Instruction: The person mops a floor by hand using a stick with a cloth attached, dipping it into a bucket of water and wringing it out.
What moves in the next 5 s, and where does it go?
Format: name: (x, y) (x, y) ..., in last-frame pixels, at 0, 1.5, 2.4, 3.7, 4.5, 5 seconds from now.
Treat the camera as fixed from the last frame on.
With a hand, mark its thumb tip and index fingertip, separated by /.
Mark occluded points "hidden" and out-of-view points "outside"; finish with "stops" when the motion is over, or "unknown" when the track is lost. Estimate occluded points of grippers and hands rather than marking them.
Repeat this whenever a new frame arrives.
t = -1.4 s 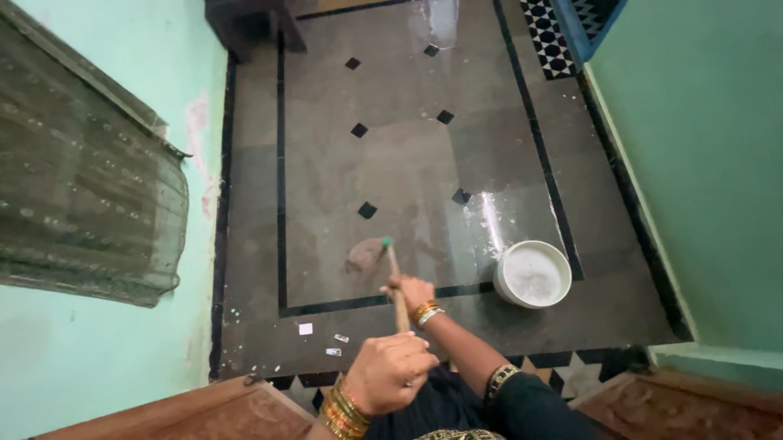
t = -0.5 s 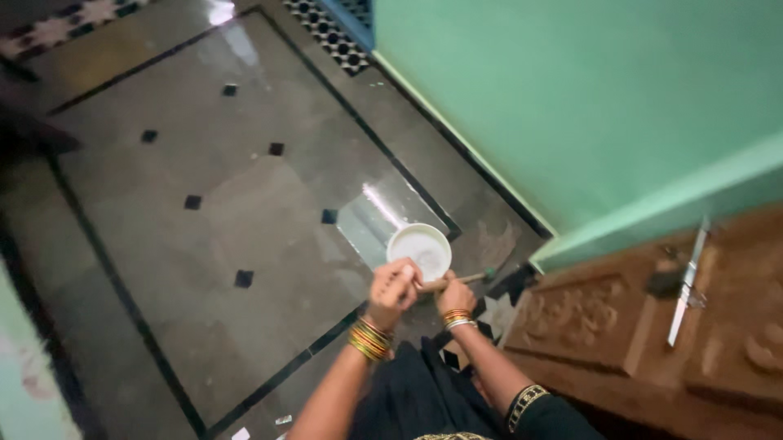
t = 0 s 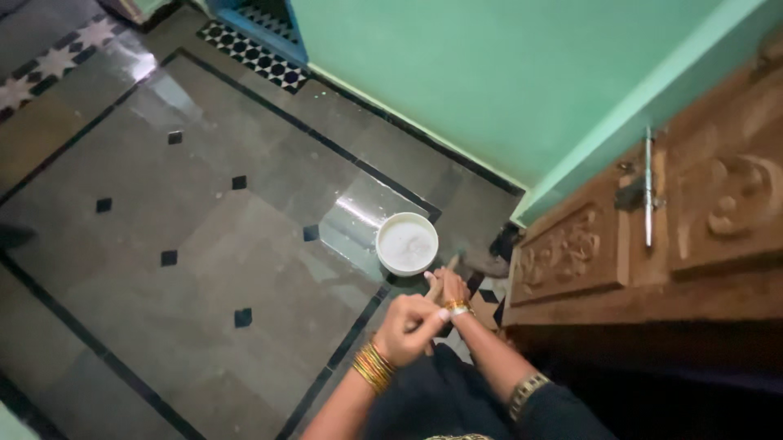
wooden-handled string mop: (445, 274) (422, 134) (443, 123) (449, 131) (290, 200) (190, 317)
left hand: (442, 315)/(439, 325) (439, 131)/(435, 136) (429, 114)/(416, 120) (409, 138)/(415, 151) (230, 177)/(232, 203) (120, 303)/(139, 325)
right hand: (428, 279)/(435, 282) (402, 167)/(406, 168) (428, 152)/(428, 151) (433, 160)/(431, 162) (284, 245)/(284, 237) (205, 360)/(206, 347)

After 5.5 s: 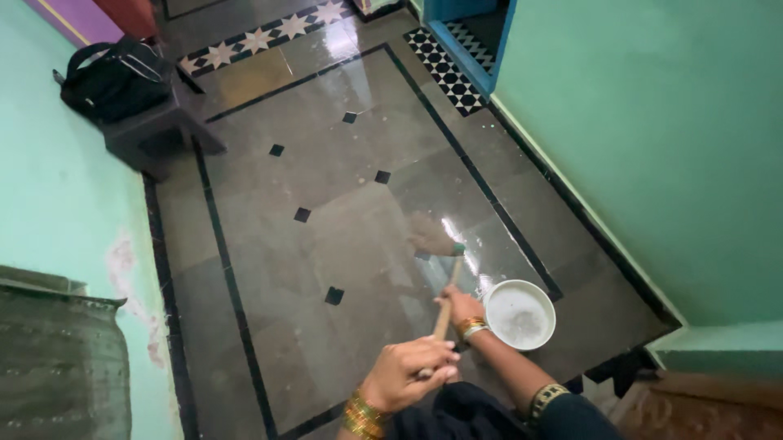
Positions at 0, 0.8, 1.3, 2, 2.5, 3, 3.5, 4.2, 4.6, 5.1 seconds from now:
wooden-handled string mop: (450, 296) (376, 311) outside outside outside outside outside (343, 420) (404, 388) (435, 432)
left hand: (452, 370)/(451, 361) (412, 358)/(407, 379) outside outside outside outside outside (248, 439)/outside (364, 396)/(367, 420) outside
right hand: (436, 300)/(444, 295) (371, 336)/(368, 319) outside outside outside outside outside (353, 409)/(354, 393) (402, 365)/(400, 351) (421, 415)/(414, 407)

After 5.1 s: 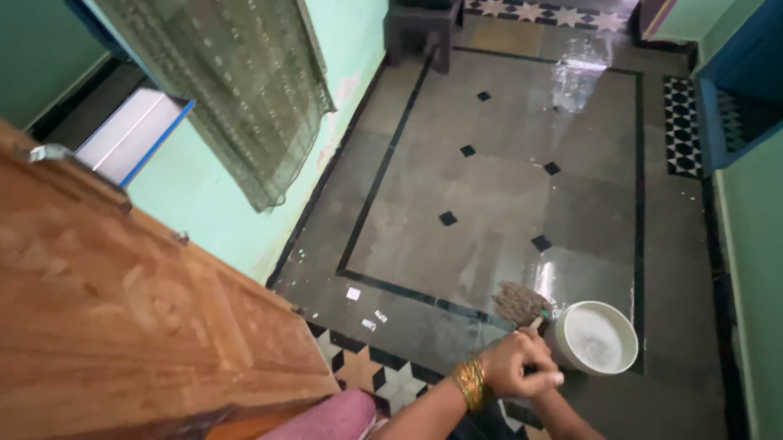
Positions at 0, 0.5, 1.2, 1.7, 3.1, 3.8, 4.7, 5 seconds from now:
wooden-handled string mop: (533, 325) (413, 290) (390, 314) (523, 409) outside outside (721, 356) (776, 315)
left hand: (557, 379)/(550, 379) (455, 363)/(440, 373) (386, 361)/(376, 376) (490, 433)/outside outside outside outside outside
right hand: (512, 320)/(507, 313) (415, 277)/(406, 286) (376, 330)/(383, 324) (500, 400)/(503, 393) outside (570, 403)/(584, 411) (661, 330)/(674, 322) (703, 292)/(712, 290)

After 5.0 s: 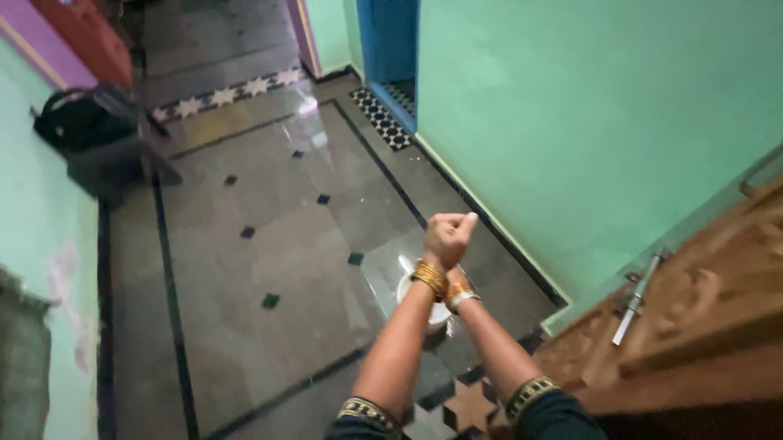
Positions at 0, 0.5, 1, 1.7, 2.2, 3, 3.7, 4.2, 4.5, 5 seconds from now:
wooden-handled string mop: (450, 259) (459, 191) (428, 209) (433, 171) (437, 133) (440, 226) (450, 144) (422, 163) (422, 232) (430, 166)
left hand: (471, 214)/(459, 237) (467, 154)/(458, 180) (438, 133)/(430, 158) (358, 158)/(369, 160) (367, 161)/(375, 167) (379, 219)/(376, 212) (382, 214)/(381, 208) (388, 231)/(389, 227) (392, 258)/(392, 256) (411, 254)/(403, 243)
right hand: (427, 266)/(434, 258) (430, 237)/(434, 234) (417, 219)/(419, 224) unknown

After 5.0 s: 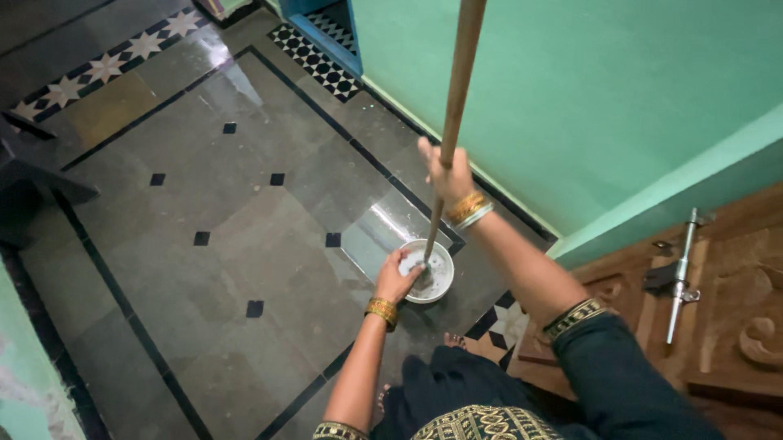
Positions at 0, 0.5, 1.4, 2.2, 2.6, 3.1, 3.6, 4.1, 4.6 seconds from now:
wooden-handled string mop: (444, 171) (406, 171) (300, 278) (395, 313) (417, 315) (445, 304) (457, 300) (464, 313) (459, 308)
left hand: (423, 266)/(408, 251) (426, 192)/(430, 216) (349, 245)/(354, 238) (428, 247)/(422, 238) (436, 230)/(444, 241) (455, 234)/(466, 235) (466, 255)/(476, 252) (466, 238)/(482, 246) (477, 241)/(481, 237)
right hand: (423, 145)/(431, 174) (420, 129)/(399, 123) (398, 223)/(402, 216) (410, 272)/(409, 268) (427, 283)/(430, 278) (490, 247)/(486, 249) (477, 242)/(466, 243) (477, 249)/(479, 253) (514, 234)/(487, 235)

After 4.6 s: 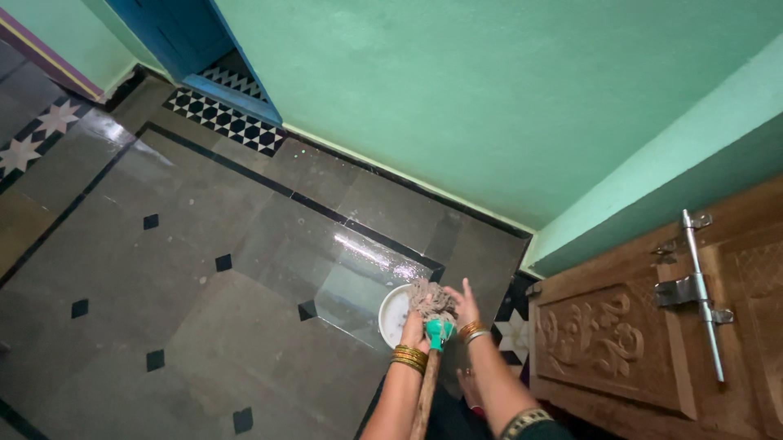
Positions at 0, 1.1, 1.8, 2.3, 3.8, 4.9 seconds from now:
wooden-handled string mop: (429, 376) (420, 318) (406, 353) (404, 316) outside outside
left hand: (429, 295)/(433, 287) (446, 310)/(409, 299) (413, 258)/(374, 252) (410, 238)/(370, 224) outside outside
right hand: (467, 273)/(439, 279) (412, 298)/(420, 291) (423, 264)/(421, 269) (400, 273)/(395, 279) (175, 209)/(177, 218) outside

